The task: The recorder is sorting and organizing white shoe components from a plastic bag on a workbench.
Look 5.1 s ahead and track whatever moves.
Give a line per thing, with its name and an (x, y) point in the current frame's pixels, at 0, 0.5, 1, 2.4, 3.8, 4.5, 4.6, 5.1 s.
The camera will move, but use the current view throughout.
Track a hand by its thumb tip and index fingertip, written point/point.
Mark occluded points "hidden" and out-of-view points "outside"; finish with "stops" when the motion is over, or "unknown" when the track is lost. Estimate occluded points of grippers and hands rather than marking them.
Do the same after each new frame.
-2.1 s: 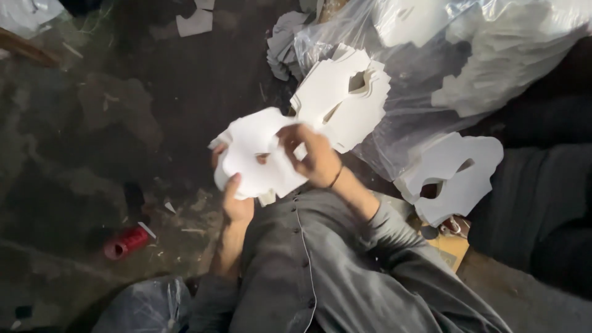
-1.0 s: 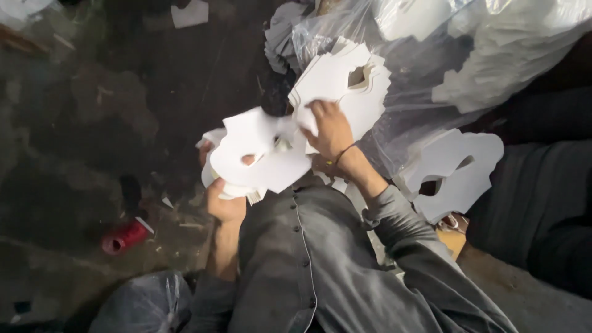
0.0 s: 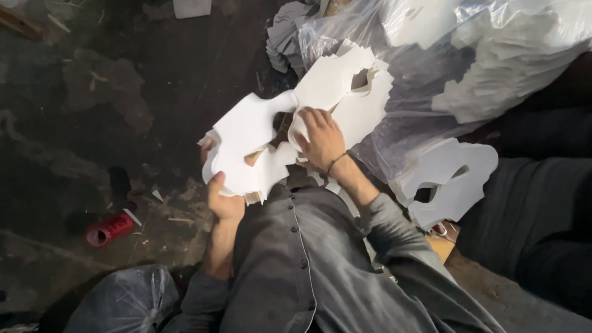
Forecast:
stack of white shoe upper cutouts: (248, 153) (242, 159) (257, 144) (233, 163) (229, 160) (227, 156) (221, 155) (227, 163)
left hand: (219, 176)/(209, 141) (219, 172)/(210, 134) (248, 177)/(235, 140) (220, 180)/(201, 144) (206, 173)/(190, 144) (217, 176)/(197, 142) (212, 178)/(191, 142) (215, 187)/(202, 151)
right hand: (297, 142)/(296, 122) (311, 146)/(307, 123) (275, 178)/(265, 166) (316, 127)/(316, 107) (316, 133)/(313, 119) (296, 140)/(297, 118) (301, 142)/(299, 120) (362, 108)/(359, 100)

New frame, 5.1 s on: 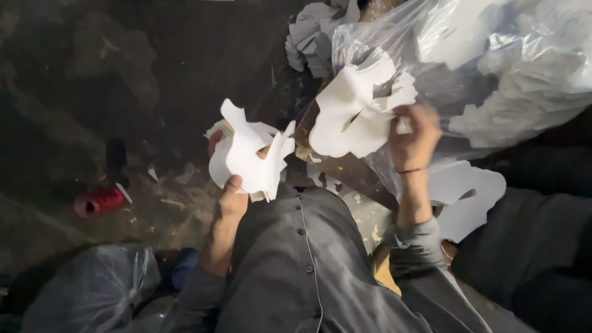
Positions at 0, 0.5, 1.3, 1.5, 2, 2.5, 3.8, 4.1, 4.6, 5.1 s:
left hand: (234, 178)/(223, 138) (243, 178)/(228, 137) (210, 161)/(220, 132) (222, 168)/(221, 128) (242, 175)/(230, 138) (229, 172)/(212, 130) (232, 178)/(231, 128) (227, 174)/(223, 127) (232, 177)/(216, 133) (249, 176)/(233, 128)
right hand: (394, 124)/(392, 116) (288, 158)/(288, 143) (338, 142)/(338, 133) (385, 131)/(388, 121) (321, 150)/(324, 130) (356, 137)/(354, 123) (273, 181)/(275, 154) (332, 145)/(325, 118) (313, 143)/(317, 128) (325, 147)/(329, 134)

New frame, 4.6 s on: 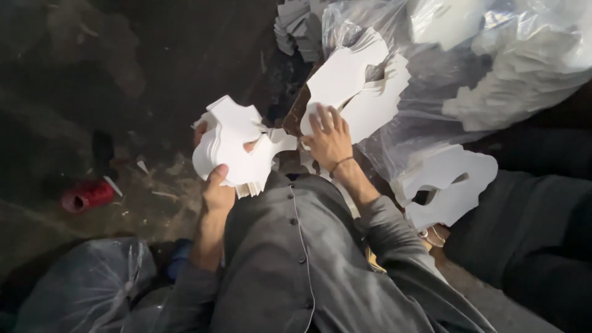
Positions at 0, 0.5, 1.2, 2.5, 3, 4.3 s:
stack of white shoe upper cutouts: (236, 148) (246, 149) (249, 141) (236, 151) (255, 147) (264, 135)
left hand: (224, 170)/(205, 126) (241, 168)/(222, 120) (237, 167)/(219, 127) (228, 168)/(209, 129) (258, 168)/(237, 118) (263, 167)/(239, 126)
right hand: (305, 132)/(308, 116) (318, 136)/(321, 122) (294, 140)/(293, 130) (323, 138)/(326, 121) (301, 166)/(295, 137) (291, 183)/(289, 164)

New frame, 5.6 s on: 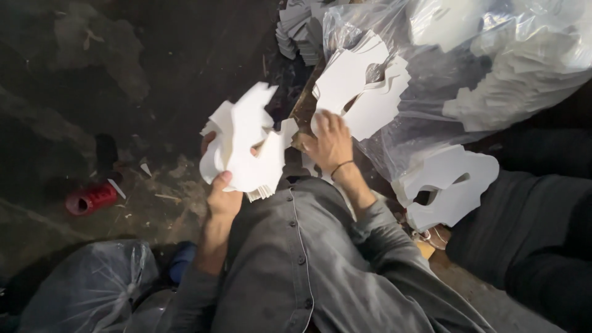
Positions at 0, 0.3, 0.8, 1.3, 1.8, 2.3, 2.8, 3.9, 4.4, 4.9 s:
stack of white shoe upper cutouts: (242, 151) (238, 154) (251, 153) (256, 141) (236, 151) (253, 143) (336, 194) (530, 294) (476, 215) (511, 212)
left hand: (232, 175)/(216, 133) (229, 174)/(209, 131) (246, 172)/(228, 130) (253, 173)/(234, 129) (236, 170)/(212, 131) (258, 175)/(234, 120) (298, 247)/(369, 210) (485, 256)/(529, 222) (500, 196)/(485, 178) (477, 213)/(527, 181)
right hand: (309, 136)/(314, 116) (350, 117)/(345, 113) (378, 102)/(376, 99) (275, 178)/(267, 156) (393, 116)/(388, 105) (281, 178)/(272, 148) (365, 204)/(356, 161) outside/(579, 322) (488, 231)/(481, 227) (472, 219)/(528, 234)

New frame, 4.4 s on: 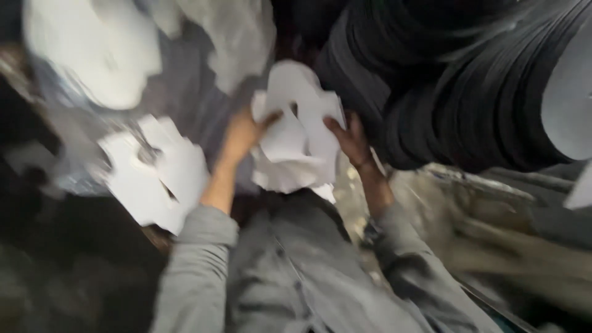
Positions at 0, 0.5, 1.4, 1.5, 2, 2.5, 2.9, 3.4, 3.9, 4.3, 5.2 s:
stack of white shoe upper cutouts: (296, 128) (297, 103) (308, 122) stops
thin stack of white shoe upper cutouts: hidden hidden hidden hidden (127, 288) (107, 307) (111, 328) (135, 327) (147, 282) (136, 325) (120, 322)
left hand: (276, 105)/(261, 96) (289, 134)/(261, 77) (148, 261)/(111, 257) (142, 282)/(106, 281) (134, 325)/(152, 283) outside/(130, 294) outside/(124, 325) outside/(150, 320) (147, 309)/(172, 269) outside/(144, 305) outside/(130, 314)
right hand: (325, 113)/(325, 107) (298, 137)/(335, 86) (216, 230)/(194, 221) (213, 220)/(197, 215) (195, 274)/(176, 267) (175, 238)/(157, 256) (198, 252)/(169, 242) (196, 213)/(189, 196) (195, 299)/(173, 293) (199, 194)/(194, 187) (189, 235)/(173, 232)

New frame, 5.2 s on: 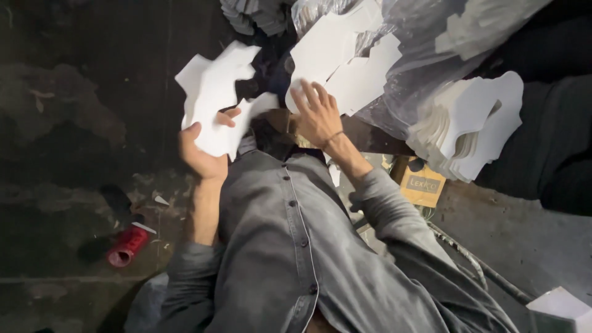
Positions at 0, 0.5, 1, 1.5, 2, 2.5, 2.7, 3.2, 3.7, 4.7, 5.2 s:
thin stack of white shoe upper cutouts: (216, 106) (256, 104) (220, 113) (259, 105) (217, 117) (231, 113) (242, 108) (230, 111) (235, 113) (223, 86) (259, 107)
left hand: (198, 125)/(225, 110) (247, 117)/(267, 113) (217, 118)/(235, 113) (261, 119)/(267, 96) (216, 121)/(237, 112) (236, 120)/(239, 92) (251, 119)/(259, 96) (223, 129)/(237, 101) (238, 142)/(229, 90) (224, 118)/(226, 105) (245, 130)/(251, 118)
right hand: (303, 107)/(297, 92) (289, 131)/(280, 113) (323, 100)/(323, 93) (316, 118)/(310, 110) (362, 93)/(359, 79) (402, 83)/(397, 77) (334, 109)/(326, 101) (301, 126)/(301, 105) (362, 85)/(362, 83) (327, 95)/(325, 72) (285, 133)/(281, 107)

